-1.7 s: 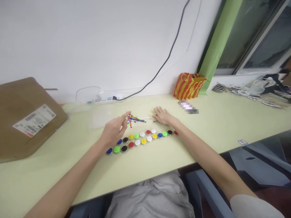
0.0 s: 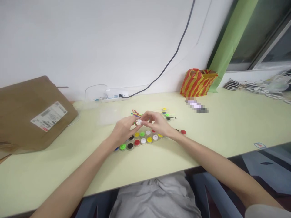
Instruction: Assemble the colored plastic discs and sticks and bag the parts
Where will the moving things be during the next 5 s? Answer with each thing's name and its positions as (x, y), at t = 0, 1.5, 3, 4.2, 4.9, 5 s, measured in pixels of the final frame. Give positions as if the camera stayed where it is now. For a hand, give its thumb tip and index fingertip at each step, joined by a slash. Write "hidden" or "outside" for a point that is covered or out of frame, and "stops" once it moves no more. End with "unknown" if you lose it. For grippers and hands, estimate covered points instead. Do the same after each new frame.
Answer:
white plastic disc: (139, 122) (138, 121) (138, 121) (141, 125) (154, 115) (156, 116)
white plastic stick: hidden (150, 118) (140, 120) (142, 123) (152, 115) (161, 122)
left hand: (141, 125)/(140, 122) (140, 125)/(135, 129) (138, 125)/(140, 125) (139, 127)/(138, 131) (138, 124)/(140, 120) (135, 122)/(139, 118)
right hand: (141, 121)/(141, 121) (153, 117)/(151, 119) (142, 123)/(144, 123) (145, 125)/(146, 125) (152, 118)/(154, 118) (165, 122)/(166, 122)

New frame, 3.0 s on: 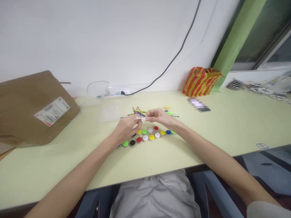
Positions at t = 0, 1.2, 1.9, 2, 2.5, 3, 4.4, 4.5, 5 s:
white plastic disc: (140, 119) (144, 122) (157, 112) (158, 113) (164, 116) (170, 119) stops
white plastic stick: (143, 117) (146, 120) (156, 112) (163, 120) (169, 121) (170, 118) stops
red plastic disc: (156, 128) (156, 128) (156, 128) (156, 128) (156, 128) (156, 128) (148, 117) (140, 117) (132, 114)
left hand: (140, 122)/(142, 122) (142, 124)/(141, 128) (140, 121)/(142, 117) (138, 119)/(141, 116) (137, 118)/(136, 121) (136, 120)/(135, 123) (141, 121)/(142, 116) (142, 121)/(142, 118) (134, 116)/(131, 120)
right hand: (145, 120)/(146, 120) (147, 122)/(148, 123) (155, 115)/(156, 116) (167, 120)/(168, 120) (174, 121)/(173, 119) (176, 121)/(174, 119) (148, 118)/(149, 119) (142, 118)/(142, 119) (145, 112)/(145, 112)

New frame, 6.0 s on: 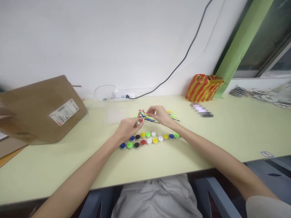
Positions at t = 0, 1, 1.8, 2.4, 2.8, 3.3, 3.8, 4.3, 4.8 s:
red plastic disc: (139, 122) (144, 122) (144, 122) (147, 124) (147, 124) (147, 122) (157, 115) (171, 126) (174, 124)
red plastic stick: (146, 113) (147, 119) (146, 120) (147, 123) (147, 123) (147, 121) (156, 113) (172, 125) (175, 124)
left hand: (143, 123)/(140, 126) (144, 125)/(140, 128) (146, 125)/(140, 130) (148, 126)/(142, 133) (149, 128)/(145, 131) (147, 126)/(141, 132) (146, 125)/(145, 124) (143, 122)/(144, 122) (142, 122)/(141, 126)
right hand: (148, 115)/(147, 115) (147, 121)/(146, 122) (148, 121)/(147, 122) (147, 126)/(147, 124) (147, 124)/(148, 125) (149, 127)/(143, 124) (156, 117)/(157, 119) (172, 128)/(173, 126) (174, 125)/(175, 123)

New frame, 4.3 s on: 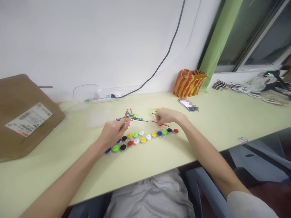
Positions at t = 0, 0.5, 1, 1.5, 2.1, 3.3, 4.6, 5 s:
clear plastic bag: (100, 116) (100, 116) (100, 116) (100, 116) (100, 116) (100, 116) (106, 108) (127, 105)
left hand: (128, 123)/(130, 122) (128, 123)/(127, 127) (128, 123)/(125, 130) (128, 124)/(123, 133) (129, 125)/(123, 134) (133, 132)/(143, 130) (104, 111)/(109, 104) (119, 117)/(124, 106)
right hand: (160, 126)/(161, 124) (162, 123)/(162, 120) (159, 117)/(161, 115) (142, 133)/(142, 133) (141, 129)/(142, 131) (165, 103)/(161, 100) (160, 105)/(156, 105) (141, 111)/(143, 93)

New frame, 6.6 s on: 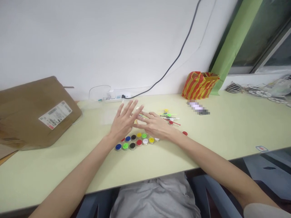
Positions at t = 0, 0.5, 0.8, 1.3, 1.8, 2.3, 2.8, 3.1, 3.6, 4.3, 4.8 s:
yellow disc with yellow stick: (166, 111) (166, 111) (166, 111) (166, 111) (167, 111) (158, 101) (136, 120) (134, 123) (131, 122) (135, 123) (129, 122)
left hand: (131, 119)/(143, 106) (131, 118)/(134, 103) (133, 120)/(133, 103) (133, 118)/(134, 104) (132, 118)/(132, 104) (132, 118)/(131, 104) (137, 121)/(136, 106) (141, 123)/(140, 107) (136, 119)/(133, 102) (132, 124)/(143, 108) (130, 120)/(133, 103)
right hand: (145, 129)/(133, 126) (166, 108)/(158, 105) (174, 106)/(172, 105) (174, 110)/(172, 110) (173, 112)/(172, 112) (166, 101)/(166, 103) (144, 120)/(144, 121) (140, 122)/(142, 123) (144, 120)/(141, 123) (142, 132)/(136, 119) (169, 107)/(168, 109)

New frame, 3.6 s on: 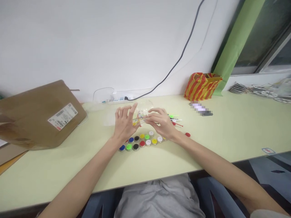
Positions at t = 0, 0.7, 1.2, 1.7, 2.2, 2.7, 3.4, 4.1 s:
clear plastic bag: (140, 113) (143, 119) (142, 113) (143, 114) (142, 114) (139, 113) (116, 114) (112, 120)
yellow disc with yellow stick: (135, 124) (139, 124) (132, 123) (132, 124) (131, 124) (131, 124) (122, 125) (114, 125)
blue plastic disc: (167, 114) (167, 114) (167, 114) (167, 114) (167, 111) (168, 111) (167, 108) (141, 120)
left hand: (139, 120)/(137, 104) (136, 125)/(146, 110) (133, 121)/(137, 105) (136, 121)/(138, 105) (132, 120)/(136, 105) (134, 122)/(131, 103) (122, 120)/(111, 106) (143, 122)/(142, 125)
right hand: (147, 121)/(144, 124) (145, 133)/(139, 120) (172, 108)/(170, 110) (174, 114)/(173, 115) (174, 110)/(172, 111) (170, 110)/(169, 110) (170, 107)/(168, 108) (144, 121)/(143, 120)

